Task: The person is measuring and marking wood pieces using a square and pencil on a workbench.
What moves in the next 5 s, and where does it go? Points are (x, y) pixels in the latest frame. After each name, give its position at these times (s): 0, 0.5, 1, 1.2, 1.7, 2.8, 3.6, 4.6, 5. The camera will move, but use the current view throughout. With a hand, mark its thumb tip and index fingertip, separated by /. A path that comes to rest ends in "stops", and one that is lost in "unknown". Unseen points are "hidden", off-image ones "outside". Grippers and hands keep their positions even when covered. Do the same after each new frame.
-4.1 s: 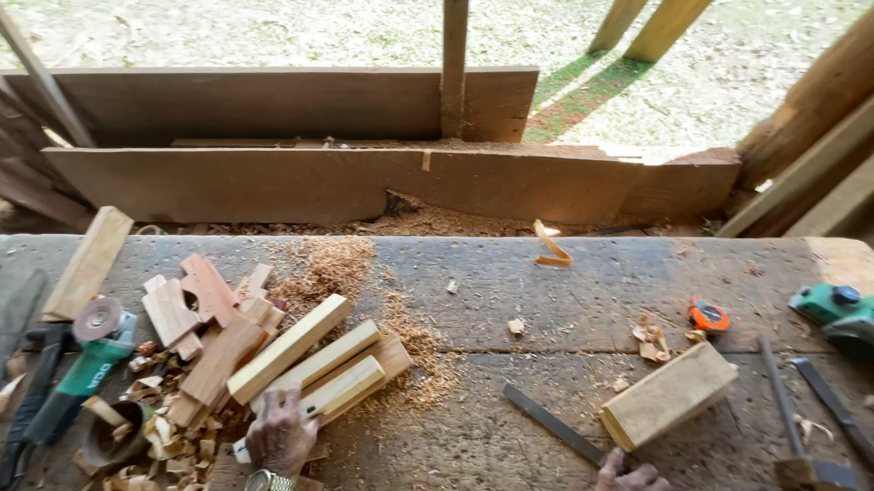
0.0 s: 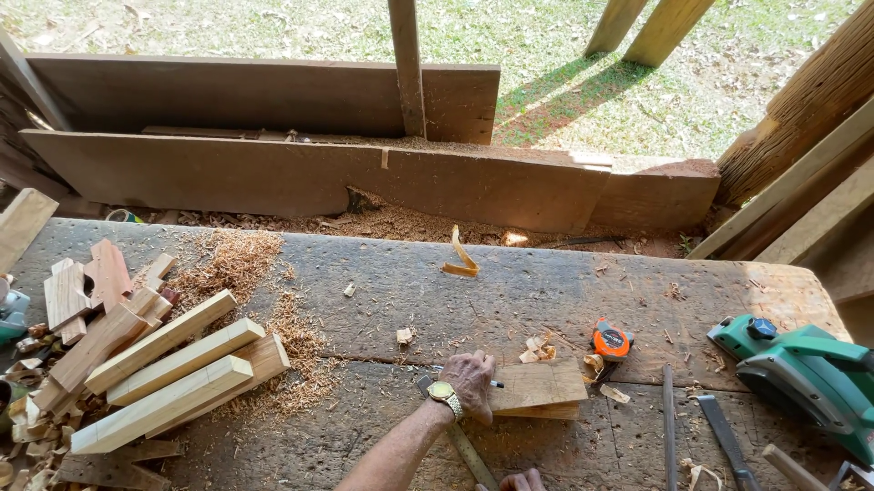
yellowish wood block: (526, 385) (525, 384) (527, 383) (527, 380) (386, 402) (328, 425) (324, 446) (337, 440) (340, 441)
metal try square: hidden hidden (465, 444) (473, 445) (480, 453) (445, 436) (433, 418) (459, 411) (459, 413)
pencil: (492, 383) (491, 383) (492, 381) (490, 376) (346, 407) (290, 452) (285, 450) (304, 445) (306, 447)
left hand: (485, 412)/(483, 373) (486, 415)/(483, 370) (487, 409)/(483, 370) (492, 405)/(482, 364) (376, 449)/(356, 406) (299, 461)/(287, 414) (314, 472)/(296, 426) (327, 475)/(303, 430) (326, 480)/(304, 430)

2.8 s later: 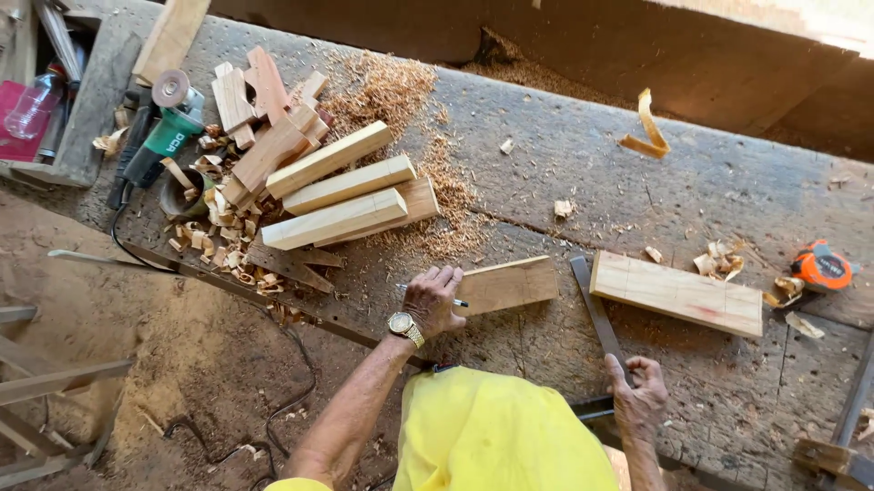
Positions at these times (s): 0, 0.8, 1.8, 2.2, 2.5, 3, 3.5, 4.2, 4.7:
metal try square: (601, 325) (584, 306) (614, 307) stops
left hand: (459, 311)/(458, 269) (474, 324)/(462, 281) (478, 329)/(463, 286) stops
right hand: (610, 363)/(628, 363) (605, 346)/(615, 346) (621, 342)/(634, 351) stops

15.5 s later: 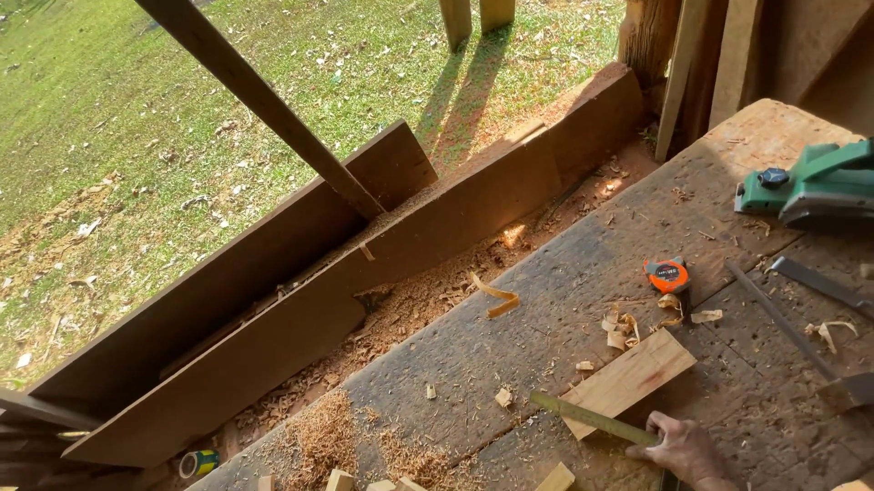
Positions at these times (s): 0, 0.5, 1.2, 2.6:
metal try square: (601, 421) (603, 424) (619, 430) (621, 431)
right hand: (624, 456)/(654, 437) (634, 456)/(657, 438) (653, 459)/(675, 453) (658, 459)/(676, 455)

